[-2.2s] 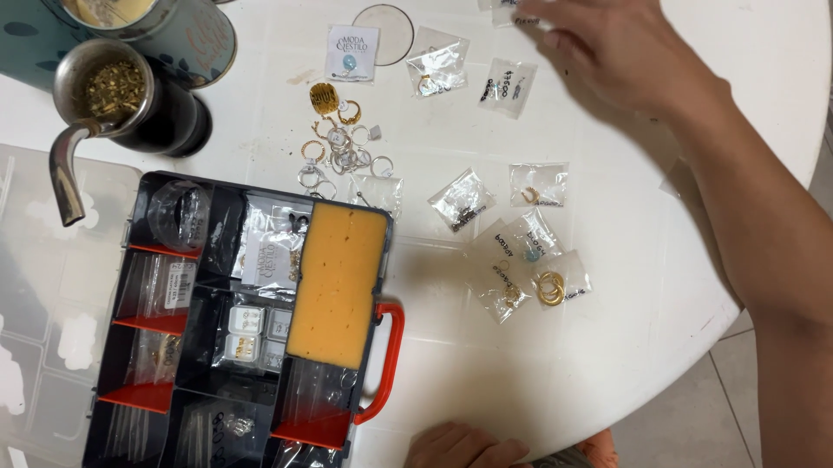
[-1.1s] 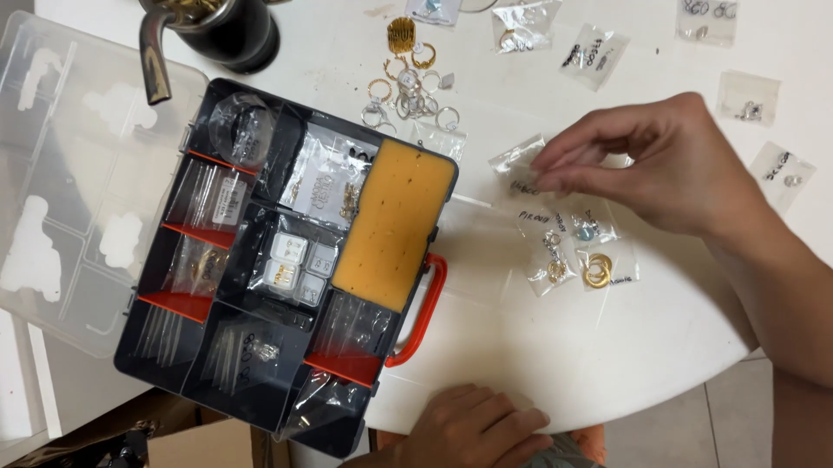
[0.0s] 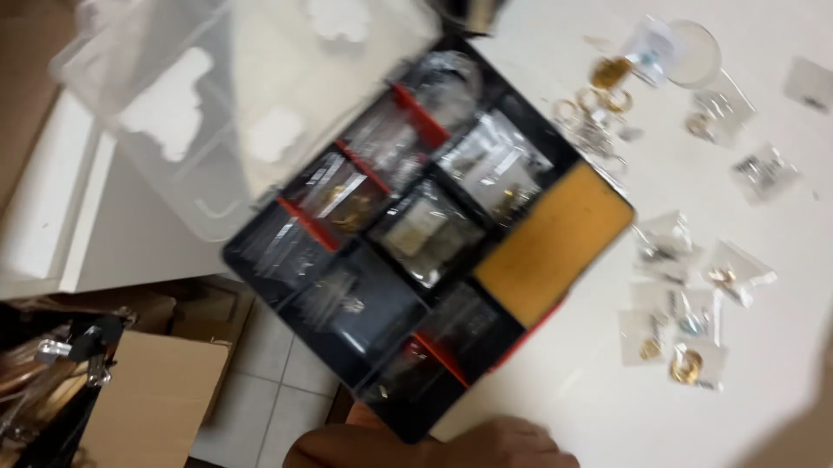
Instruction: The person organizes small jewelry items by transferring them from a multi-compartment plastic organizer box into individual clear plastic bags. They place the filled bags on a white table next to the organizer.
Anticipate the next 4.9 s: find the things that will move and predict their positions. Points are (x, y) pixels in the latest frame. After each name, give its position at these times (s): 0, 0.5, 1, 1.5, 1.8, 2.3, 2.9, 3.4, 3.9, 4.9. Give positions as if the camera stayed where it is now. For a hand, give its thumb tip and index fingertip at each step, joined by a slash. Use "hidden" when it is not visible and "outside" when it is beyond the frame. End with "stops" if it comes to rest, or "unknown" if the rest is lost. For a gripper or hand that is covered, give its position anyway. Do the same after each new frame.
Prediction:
clear plastic bracelet holder: (446, 82) (454, 100) (685, 26) outside outside outside outside outside outside hidden
clear bag with white sticker: hidden hidden hidden hidden hidden (439, 87) (552, 95) outside outside (465, 12)
stack of small clear bags: hidden hidden hidden hidden hidden (398, 40) (403, 50) (573, 341) (509, 363) (645, 435)

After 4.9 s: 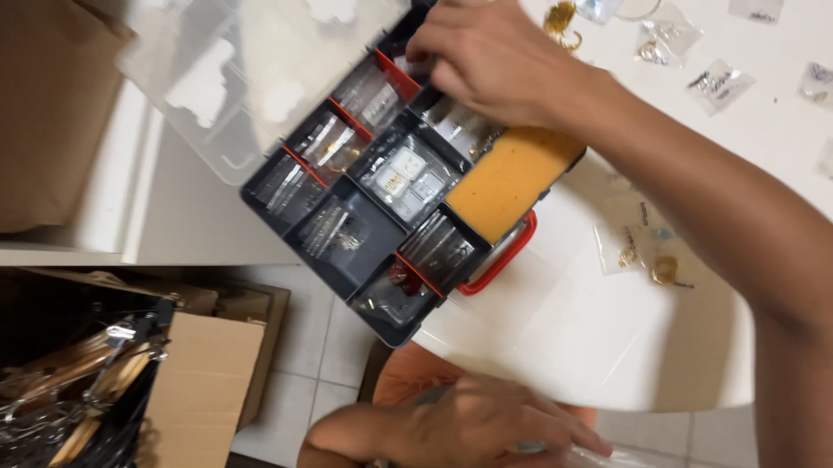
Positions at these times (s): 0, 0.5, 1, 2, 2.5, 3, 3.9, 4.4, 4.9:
clear bag with white sticker: (413, 65) (436, 104) stops
stack of small clear bags: (612, 458) (599, 381) (578, 320) (560, 295) (583, 317) (578, 320) (571, 327) (569, 329) (566, 340)
clear bag marked DL069: hidden hidden hidden (630, 341) (731, 279) (740, 286) (530, 135) (447, 75) hidden
left hand: (572, 450)/(592, 439) (561, 381)/(553, 363) (562, 322)/(565, 312) (557, 291)/(594, 275) (573, 324)/(596, 299) (567, 326)/(592, 291) (559, 334)/(593, 304) (557, 332)/(594, 307) (558, 344)/(592, 323)
right hand: (449, 64)/(429, 66) (489, 53)/(458, 68) (601, 317)/(627, 280) (656, 354)/(655, 364) (763, 297)/(774, 298) (770, 305)/(776, 307) (582, 115)/(611, 114) (466, 70)/(467, 70) (552, 226)/(579, 228)

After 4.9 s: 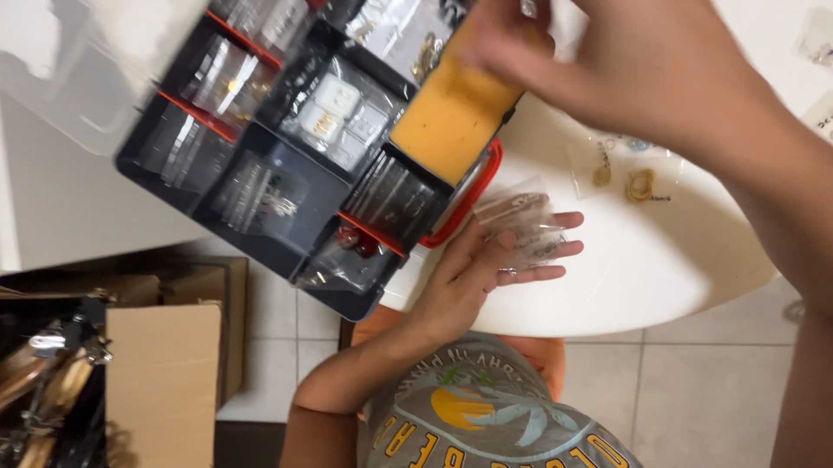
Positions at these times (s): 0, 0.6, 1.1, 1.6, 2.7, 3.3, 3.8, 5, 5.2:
stack of small clear bags: (521, 227) (539, 244) (558, 255) (542, 249) (540, 253) (545, 244) (549, 238) (528, 253) (528, 250)
clear bag marked 55cm: hidden (549, 170) (558, 124) outside (491, 50) (730, 96) outside hidden hidden
left hand: (512, 232)/(546, 205) (516, 238)/(552, 213) (528, 254)/(568, 226) (517, 253)/(556, 231) (515, 256)/(556, 232) (522, 249)/(560, 226) (521, 246)/(558, 226) (509, 256)/(546, 223) (504, 249)/(547, 223)
right hand: (491, 92)/(523, 92) (584, 152)/(590, 138) (601, 94)/(592, 70) outside (534, 8)/outside (686, 68)/(726, 67) outside (543, 215)/(542, 193) (596, 202)/(599, 193)

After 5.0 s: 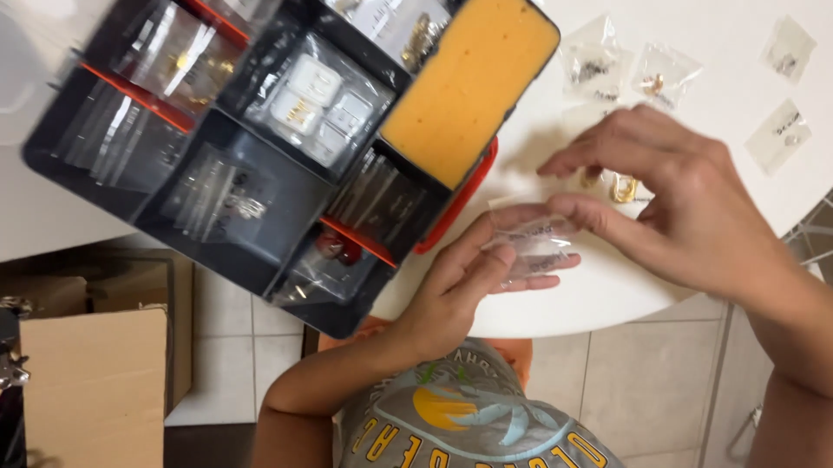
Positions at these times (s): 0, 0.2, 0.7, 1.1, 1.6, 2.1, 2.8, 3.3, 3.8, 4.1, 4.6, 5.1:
stack of small clear bags: (531, 242) (533, 239) (532, 231) (535, 235) (541, 246) (536, 235) (548, 263) (539, 263) (518, 222) (514, 223) (515, 208) (529, 236)
clear bag with handwritten code: hidden (573, 182) (631, 155) (611, 110) (590, 217) (576, 164) outside outside stops
clear bag marked AA002: hidden hidden hidden hidden hidden hidden hidden hidden hidden (564, 210) (602, 174) (635, 173)
left hand: (513, 245)/(548, 211) (511, 238)/(551, 210) (512, 228)/(548, 207) (516, 232)/(552, 210) (528, 243)/(571, 214) (515, 235)/(547, 182) (527, 257)/(577, 236) (516, 259)/(564, 236) (500, 236)/(521, 183) (498, 238)/(512, 175) (488, 219)/(503, 205) (499, 230)/(506, 216)
right hand: (551, 203)/(547, 179) (598, 190)/(602, 180) (674, 168)/(652, 134) (679, 96)/(664, 94) (602, 181)/(571, 174) (614, 174)/(615, 157) outside outside (551, 214)/(545, 173) (589, 213)/(592, 196) (635, 170)/(636, 139) (658, 159)/(665, 119)

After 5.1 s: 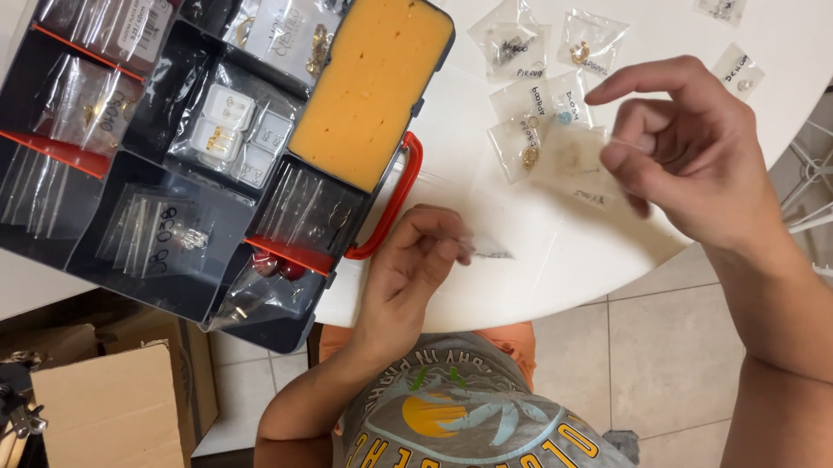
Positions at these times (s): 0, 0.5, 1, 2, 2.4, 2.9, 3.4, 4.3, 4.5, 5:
stack of small clear bags: (482, 247) (466, 255) (486, 252) (522, 248) (516, 245) (494, 238) (505, 255) (400, 70) outside outside
clear bag marked AA002: (579, 169) (528, 168) (526, 155) (557, 177) (552, 181) (550, 186) (510, 230) (441, 59) outside hidden
left hand: (449, 246)/(457, 230) (446, 240)/(453, 211) (455, 246)/(438, 229) (476, 260)/(487, 241) (476, 256)/(486, 238) (474, 258)/(448, 221) (477, 260)/(465, 223) (475, 290)/(456, 262) (501, 288)/(493, 259) (504, 291)/(501, 265)
right hand: (599, 152)/(598, 111) (550, 157)/(549, 165) (542, 142)/(552, 160) (561, 162)/(567, 160) (562, 164)/(565, 162) (559, 172)/(558, 167) (513, 208)/(506, 211) (468, 50)/(478, 40) outside outside

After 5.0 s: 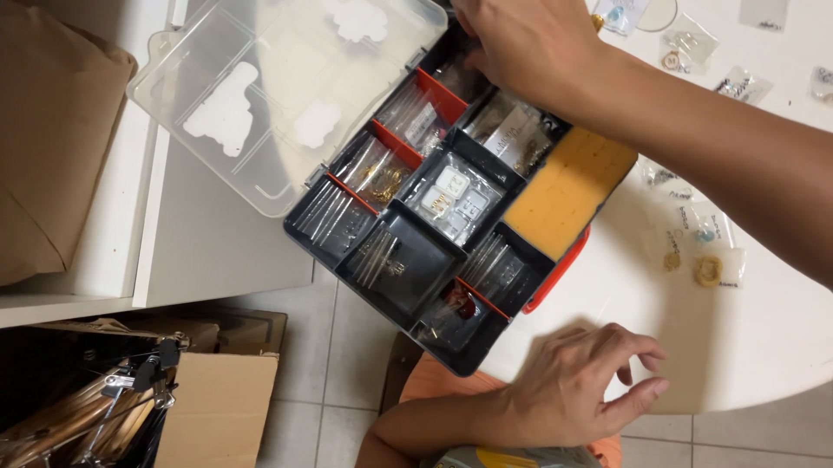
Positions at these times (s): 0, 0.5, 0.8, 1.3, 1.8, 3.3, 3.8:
clear plastic bracelet holder: hidden hidden outside (775, 392) (691, 356) hidden hidden
stack of small clear bags: (456, 72) (496, 100) (496, 100) (496, 100) (496, 100) hidden hidden
left hand: (663, 384)/(657, 357) (691, 401)/(692, 386) (675, 414)/(678, 400) (699, 420)/(717, 381) (692, 416)/(681, 407) (707, 450)/(719, 421) (676, 441)/(686, 416)
right hand: (482, 64)/(490, 33) (649, 8)/(646, 1) outside (792, 418)/(790, 405) (704, 385)/(726, 387) unknown

